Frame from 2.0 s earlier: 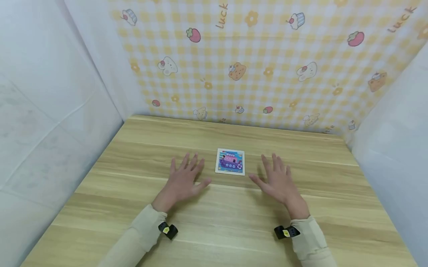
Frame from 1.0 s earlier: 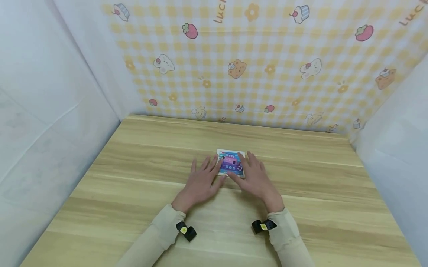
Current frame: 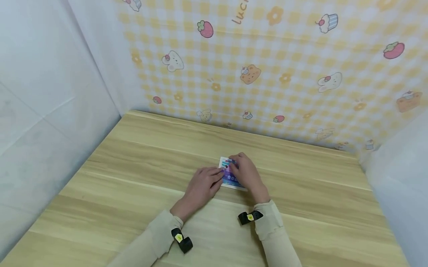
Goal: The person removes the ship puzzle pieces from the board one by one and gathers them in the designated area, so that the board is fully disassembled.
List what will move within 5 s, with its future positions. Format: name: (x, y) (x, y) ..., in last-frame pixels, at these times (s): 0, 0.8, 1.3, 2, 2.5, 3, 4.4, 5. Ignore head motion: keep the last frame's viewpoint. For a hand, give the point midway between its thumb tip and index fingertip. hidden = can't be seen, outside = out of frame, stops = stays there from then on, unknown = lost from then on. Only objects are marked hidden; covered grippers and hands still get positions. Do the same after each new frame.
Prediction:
striped turquoise and white puzzle piece: (225, 163) (225, 162) (225, 162) (225, 161) (226, 162) (226, 162) (255, 166) (263, 175)
right hand: (228, 162) (226, 162) (226, 160) (227, 159) (226, 160) (227, 159) (258, 163) (265, 172)

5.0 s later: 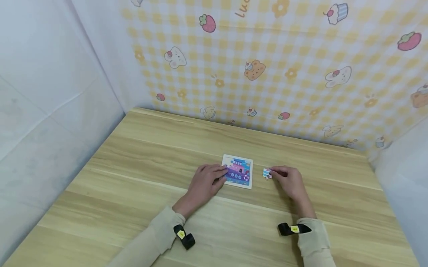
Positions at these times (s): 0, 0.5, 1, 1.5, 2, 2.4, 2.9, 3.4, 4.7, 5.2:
right hand: (270, 171) (270, 172) (271, 172) (273, 169) (254, 161) (231, 162) (231, 164) (231, 164) (233, 161) (237, 160)

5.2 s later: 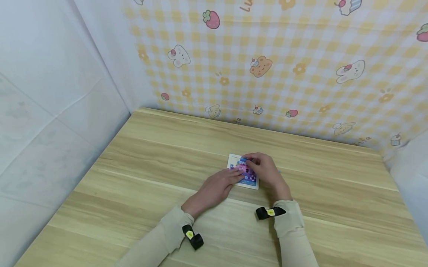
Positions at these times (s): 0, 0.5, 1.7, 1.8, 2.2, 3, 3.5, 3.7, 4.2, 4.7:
blue puzzle piece with ship windows: (243, 162) (260, 158) (291, 177) stops
right hand: (243, 160) (262, 157) (295, 175) (295, 175) (294, 175) (294, 165) (268, 163) (256, 164) (248, 169) (248, 169)

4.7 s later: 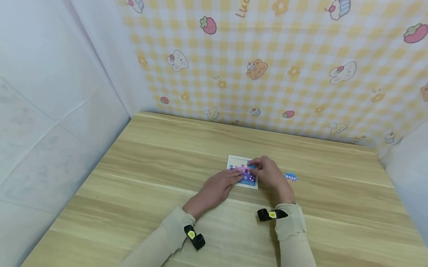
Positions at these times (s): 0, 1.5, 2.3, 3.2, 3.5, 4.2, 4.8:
light blue puzzle piece with white cloud: (251, 165) (250, 163) (252, 163) (295, 165) (307, 175) (309, 180) (309, 180)
right hand: (247, 168) (250, 162) (252, 160) (297, 165) (310, 173) (312, 178) (312, 178)

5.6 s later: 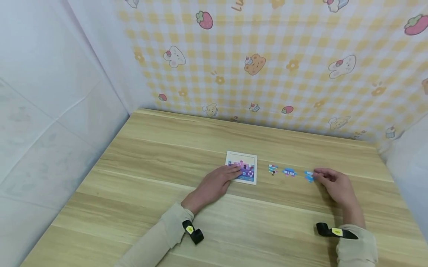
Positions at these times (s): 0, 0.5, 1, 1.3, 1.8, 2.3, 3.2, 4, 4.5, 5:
left hand: (236, 177) (236, 178) (230, 173) (227, 171) stops
right hand: (314, 172) (288, 156) (252, 154) (247, 153) (229, 162) (227, 166) (227, 165) (229, 163) stops

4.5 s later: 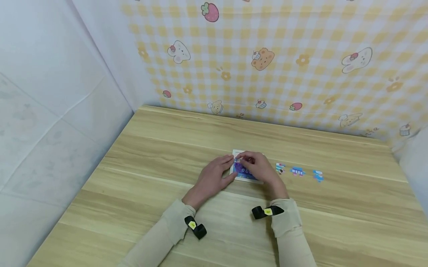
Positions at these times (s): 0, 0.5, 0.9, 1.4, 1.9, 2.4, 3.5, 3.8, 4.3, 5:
purple puzzle piece with ship bow: (238, 164) (239, 164) (239, 163) (241, 161) (272, 166) (282, 181) stops
right hand: (237, 161) (238, 160) (238, 160) (241, 156) (273, 163) (283, 178) (282, 180) (282, 179) (285, 174) (266, 161)

